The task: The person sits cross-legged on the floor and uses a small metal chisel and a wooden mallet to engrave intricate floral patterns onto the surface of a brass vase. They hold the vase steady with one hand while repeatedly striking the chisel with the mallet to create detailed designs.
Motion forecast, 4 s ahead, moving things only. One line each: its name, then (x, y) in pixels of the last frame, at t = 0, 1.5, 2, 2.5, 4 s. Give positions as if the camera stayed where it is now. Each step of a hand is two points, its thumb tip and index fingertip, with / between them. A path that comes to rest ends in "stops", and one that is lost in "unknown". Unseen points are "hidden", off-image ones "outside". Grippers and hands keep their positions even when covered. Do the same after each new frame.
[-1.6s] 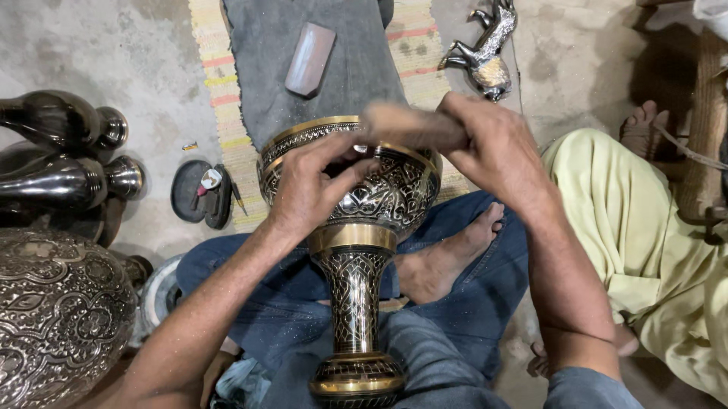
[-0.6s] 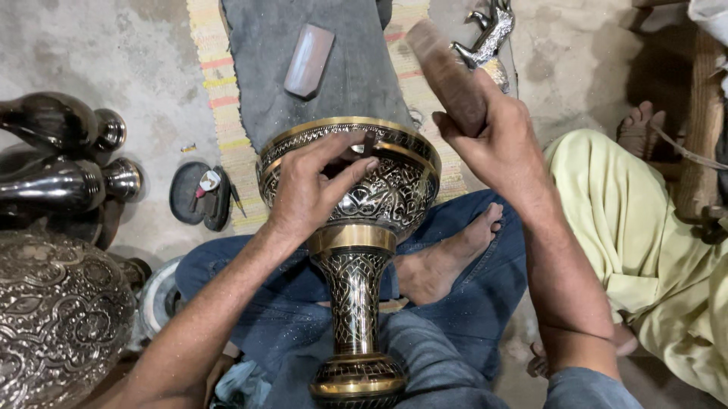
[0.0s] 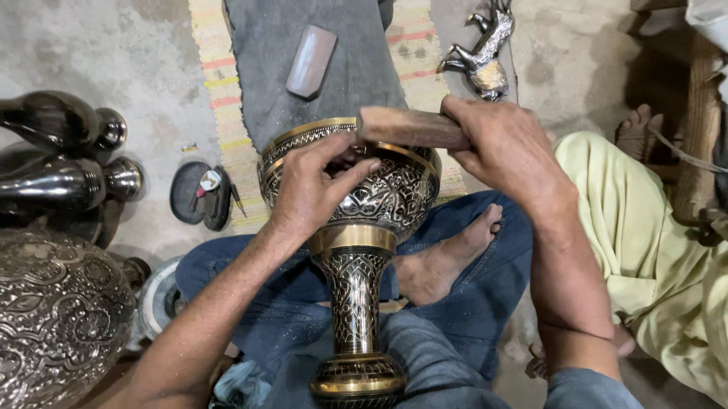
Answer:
wooden mallet stick: (438, 131) (425, 93) (430, 120) (425, 116) (413, 91)
small metal chisel: (355, 151) (354, 155) (347, 161) (340, 168) (339, 158)
left hand: (373, 168)/(360, 144) (366, 172)/(352, 145) (364, 174)/(355, 149) (365, 172)/(353, 156) (355, 171)/(341, 147)
right hand: (455, 147)/(460, 123) (434, 122)/(430, 86) (435, 127)/(431, 105) (430, 126)/(431, 102) (422, 112)/(423, 81)

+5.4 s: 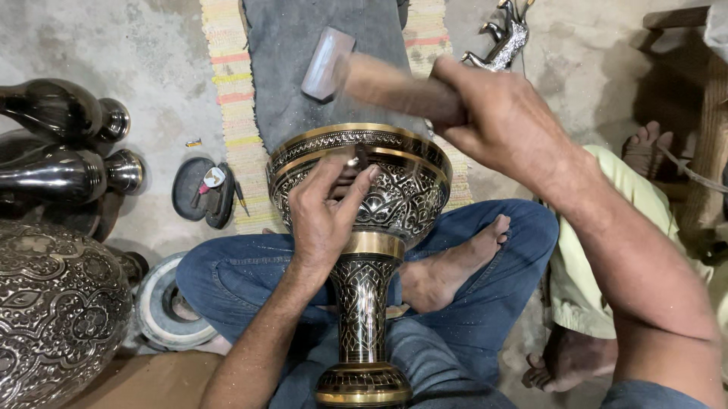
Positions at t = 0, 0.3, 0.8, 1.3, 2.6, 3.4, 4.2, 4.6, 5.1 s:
wooden mallet stick: (436, 100) (437, 122) (431, 110) (429, 94) (428, 102) (440, 119) (421, 119) (417, 109) (402, 87)
small metal chisel: (354, 162) (353, 163) (353, 165) (352, 162) (352, 161) hidden (335, 169) (350, 179) (351, 168)
left hand: (372, 173)/(361, 160) (371, 178)/(358, 156) (369, 174)/(358, 153) (368, 174)/(357, 158) (367, 180)/(350, 158) (365, 178)/(353, 154) (353, 182)/(336, 161) (364, 182)/(353, 175) (363, 184)/(350, 167)
right hand: (436, 129)/(443, 97) (439, 130)/(436, 99) (444, 123)/(440, 96) (431, 126)/(438, 94) (436, 131)/(443, 99) (442, 118)/(437, 95) (438, 136)/(425, 97) (419, 117)/(408, 88) (415, 119)/(397, 65)

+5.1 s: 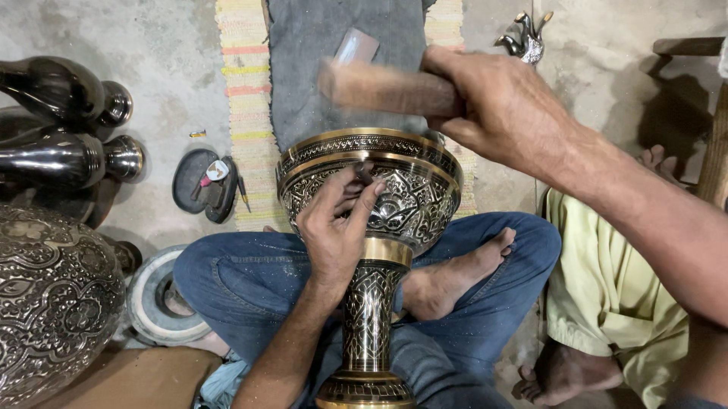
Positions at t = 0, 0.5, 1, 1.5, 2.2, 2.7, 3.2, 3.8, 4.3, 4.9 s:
wooden mallet stick: (424, 95) (423, 110) (444, 125) (447, 124) (450, 118) (448, 123) (424, 115) (424, 132) (420, 124) (446, 127)
right hand: (434, 129)/(422, 74) (434, 136)/(433, 90) (443, 124)/(438, 103) (447, 118)/(436, 97) (448, 116)/(438, 94) (445, 128)/(434, 102) (442, 139)/(435, 98) (444, 142)/(436, 109) (443, 153)/(434, 107) (445, 136)/(433, 102)

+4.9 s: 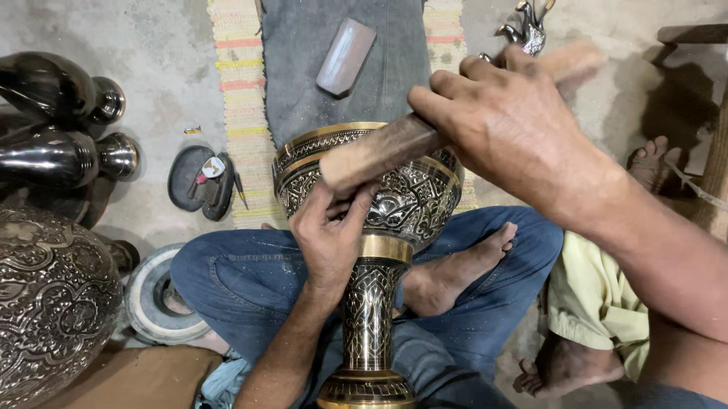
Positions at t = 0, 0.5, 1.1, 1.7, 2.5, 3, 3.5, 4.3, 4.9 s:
wooden mallet stick: (446, 120) (427, 125) (418, 125) (447, 126) (411, 122) (422, 137) (421, 155) (469, 145) (482, 228)
small metal chisel: hidden hidden hidden hidden hidden hidden (211, 253) (305, 253) (401, 187)
left hand: (370, 187)/(353, 171) (370, 186)/(358, 170) (370, 188)/(354, 171) (370, 190)/(348, 169) (368, 191)/(356, 178) (372, 191)/(355, 179) (222, 249)/(212, 244) (315, 252)/(313, 235) (395, 209)/(413, 187)
right hand: (445, 130)/(433, 95) (438, 137)/(439, 106) (441, 141)/(438, 101) (447, 125)/(437, 103) (429, 136)/(432, 102) (423, 138)/(431, 114) (380, 205)/(446, 139) (424, 178)/(473, 145) (464, 244)/(494, 218)

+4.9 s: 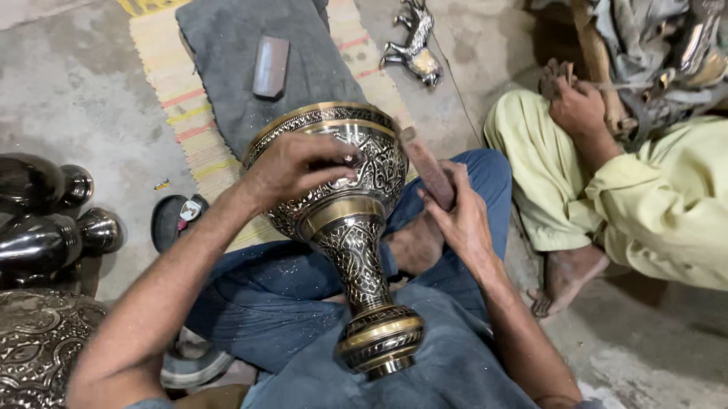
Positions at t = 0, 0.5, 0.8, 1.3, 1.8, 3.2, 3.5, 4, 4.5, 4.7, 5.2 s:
wooden mallet stick: (433, 176) (424, 178) (424, 176) (424, 171) (428, 174) (478, 161) (421, 178) (437, 176) (465, 170) (465, 170) (419, 182)
small metal chisel: (349, 159) (362, 160) (365, 160) (364, 163) (365, 164) (369, 165) (365, 167) (370, 167) (374, 167) (375, 167) (367, 167)
left hand: (351, 178)/(359, 156) (362, 178)/(372, 158) (361, 178)/(373, 158) (362, 178)/(370, 161) (360, 178)/(373, 159) (358, 180)/(374, 161) (361, 181)/(374, 164) (360, 181)/(380, 161) (364, 181)/(384, 162) (364, 181)/(385, 162) (361, 180)/(374, 165)
right hand: (424, 195)/(440, 164) (423, 199)/(436, 165) (427, 193)/(436, 167) (434, 188)/(444, 170) (444, 184)/(451, 162) (444, 170)/(456, 169) (436, 190)/(440, 175) (436, 189)/(449, 168) (433, 179)/(444, 174) (434, 176)/(449, 170) (430, 194)/(438, 178)

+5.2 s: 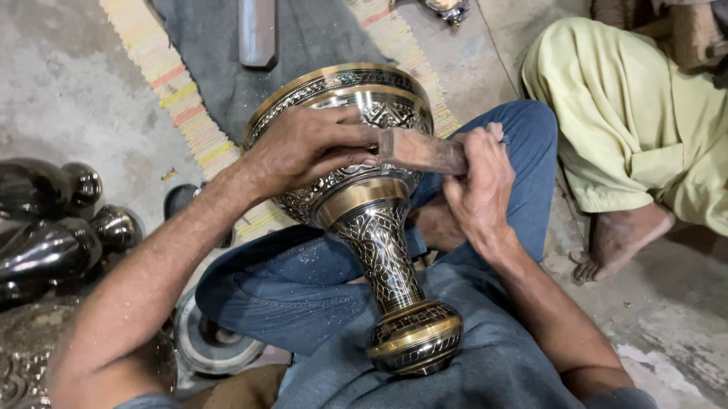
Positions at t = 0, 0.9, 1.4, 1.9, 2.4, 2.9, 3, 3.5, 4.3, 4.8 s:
wooden mallet stick: (436, 155) (437, 191) (493, 180) (441, 181) (458, 158) (440, 154) (445, 146) (437, 94) (431, 74) (420, 67)
small metal chisel: (373, 149) (396, 177) (391, 171) (391, 170) (388, 159) (377, 151) (356, 141) (328, 171) (347, 164) hidden
left hand: (368, 165)/(381, 146) (376, 172)/(406, 168) (379, 185)/(404, 168) (380, 167)/(407, 159) (378, 170)/(396, 148) (369, 168)/(381, 144) (354, 156)/(362, 136) (341, 180)/(323, 163) (361, 166)/(352, 154) (355, 159)/(345, 151)
right hand: (450, 167)/(458, 148) (433, 161)/(444, 162) (461, 145)/(472, 146) (446, 158)/(452, 157) (457, 158)/(470, 144) (457, 173)/(464, 151) (460, 167)/(464, 139) (417, 120)/(421, 101) (426, 106)/(435, 69) (425, 79)/(404, 53)

